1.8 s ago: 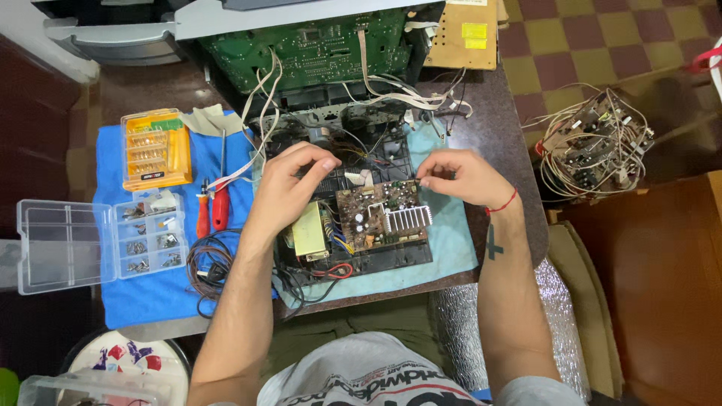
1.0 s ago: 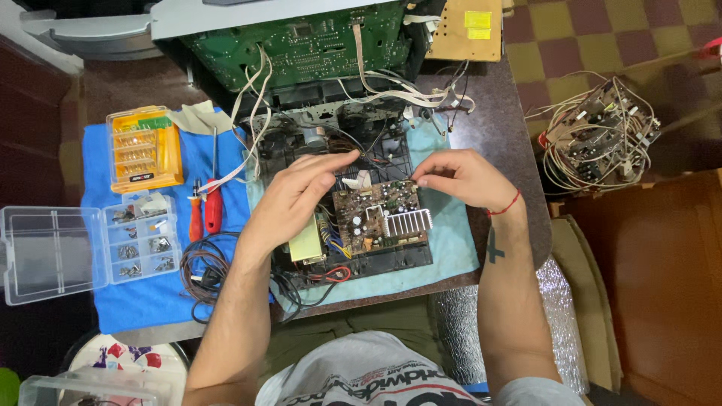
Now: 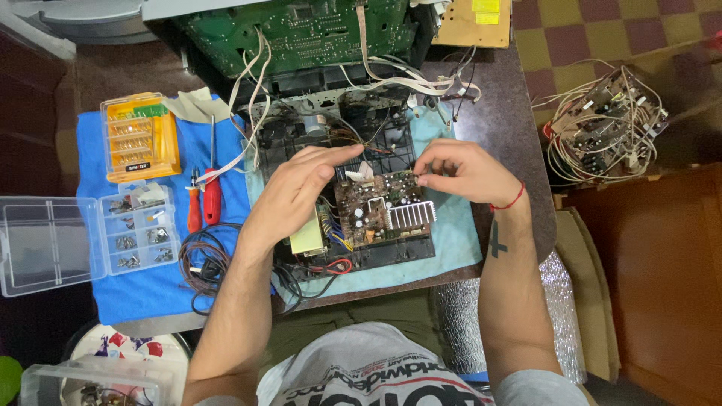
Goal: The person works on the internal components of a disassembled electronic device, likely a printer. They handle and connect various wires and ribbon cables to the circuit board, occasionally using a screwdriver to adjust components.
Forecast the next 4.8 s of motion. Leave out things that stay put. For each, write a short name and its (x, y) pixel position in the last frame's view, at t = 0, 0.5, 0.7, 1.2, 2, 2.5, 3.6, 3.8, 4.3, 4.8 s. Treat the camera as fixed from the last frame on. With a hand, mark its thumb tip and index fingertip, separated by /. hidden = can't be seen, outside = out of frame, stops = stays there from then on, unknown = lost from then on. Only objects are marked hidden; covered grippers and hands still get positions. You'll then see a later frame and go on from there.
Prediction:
left hand: (328, 160)/(362, 148) (335, 175)/(353, 149) (311, 158)/(323, 151) (197, 130)/(209, 124) (315, 181)/(320, 169) (178, 141)/(206, 136) (194, 185)/(217, 186) (214, 189)/(238, 183) (319, 161)/(341, 157) (369, 136)/(380, 127)
right hand: (421, 178)/(416, 172) (389, 184)/(384, 182) (372, 181)/(362, 177) (378, 166)/(367, 159) (374, 182)/(361, 175) (379, 174)/(366, 164) (468, 21)/(466, 18) (466, 66)/(458, 64) (476, 95)/(467, 97) (443, 126)/(442, 121)

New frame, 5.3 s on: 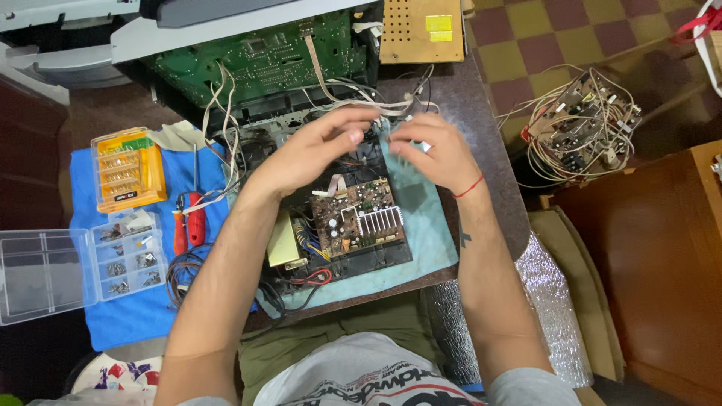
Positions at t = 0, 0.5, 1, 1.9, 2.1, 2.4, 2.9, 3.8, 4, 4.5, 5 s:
long white ribbon cable: (355, 103) (360, 99) (360, 110) (361, 104) (361, 109) (362, 113) (362, 113) (357, 122) stops
left hand: (364, 125)/(380, 110) (362, 127)/(383, 114) (369, 132)/(377, 131) (374, 139)/(389, 128) (361, 144)/(381, 135) (370, 144)/(382, 133) (356, 138)/(363, 140) (365, 149)/(378, 136) (368, 140)/(371, 142) (367, 148)/(366, 147) (373, 129)/(368, 123)
right hand: (391, 146)/(388, 141) (384, 129)/(417, 70) (369, 147)/(395, 125) (402, 108)/(397, 106) (396, 118)/(396, 111) (398, 142)/(400, 132) (405, 141)/(405, 133) (376, 181)/(379, 162) (378, 180)/(377, 168) (399, 148)/(390, 144) (393, 169)/(379, 139)

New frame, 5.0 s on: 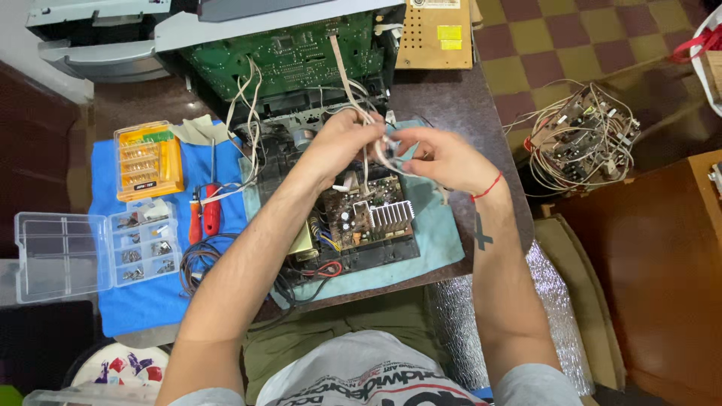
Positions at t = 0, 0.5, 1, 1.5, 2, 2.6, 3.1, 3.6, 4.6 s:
long white ribbon cable: (368, 122) (364, 126) (365, 123) (374, 108) (361, 106) (366, 115) (382, 93) (390, 109) (402, 100)
thin gray cable: (361, 88) (397, 97) (404, 144) (419, 114) (390, 109) (439, 127) (440, 125) (437, 126) (409, 118)
left hand: (387, 127)/(382, 123) (369, 144)/(379, 142) (376, 129)/(363, 140) (394, 150)/(397, 135) (360, 117)/(353, 119) (343, 107)/(360, 97) (363, 115)/(370, 102) (379, 130)/(401, 120) (356, 145)/(387, 129)
right hand: (404, 167)/(392, 137) (438, 124)/(443, 106) (455, 135)/(445, 121) (459, 112)/(451, 100) (471, 108)/(470, 97) (484, 120)/(476, 123) (482, 113)/(474, 116) (470, 107)/(464, 110) (441, 127)/(431, 115)

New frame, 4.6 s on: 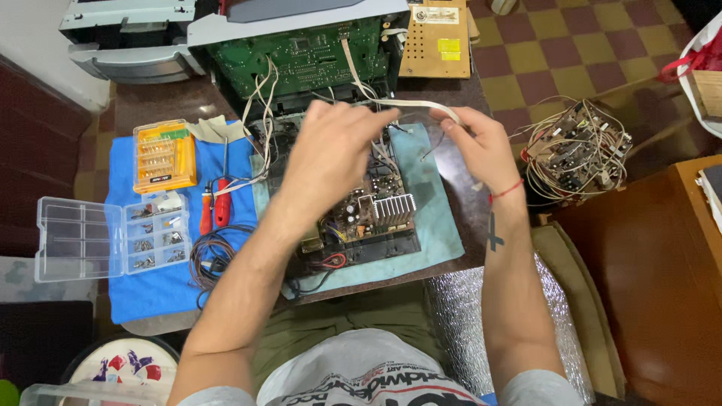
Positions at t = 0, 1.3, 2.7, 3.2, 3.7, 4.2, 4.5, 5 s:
long white ribbon cable: (406, 103) (375, 115) stops
thin gray cable: (413, 117) (343, 143) (346, 130) (344, 134) (342, 136) stops
short white ribbon cable with connector: (354, 175) (354, 175) (352, 178) (354, 182) (362, 186) (361, 151) (359, 145) (358, 145)
left hand: (365, 133)/(394, 119) (306, 141)/(319, 136) (325, 166)/(331, 164) (333, 171)/(335, 170) (328, 173)/(330, 173) (329, 184)/(330, 182) (332, 184)/(331, 185) (332, 187)/(329, 189)
right hand: (443, 124)/(433, 113) (376, 189)/(375, 177) (343, 164)/(341, 157) (343, 165)/(343, 159) (365, 176)/(343, 159) (359, 163)/(353, 157) (360, 158)/(357, 158) (360, 156)/(360, 159)

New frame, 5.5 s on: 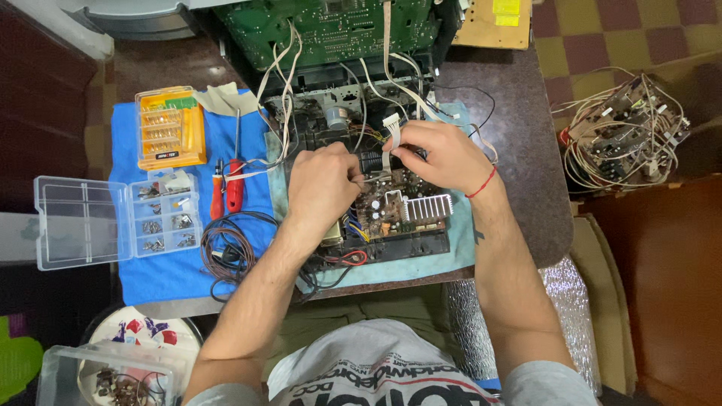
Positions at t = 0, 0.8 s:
short white ribbon cable with connector: (393, 135) (364, 122)
left hand: (357, 180)/(352, 182) (348, 163)/(350, 166)
right hand: (393, 150)/(393, 152) (379, 175)/(367, 160)

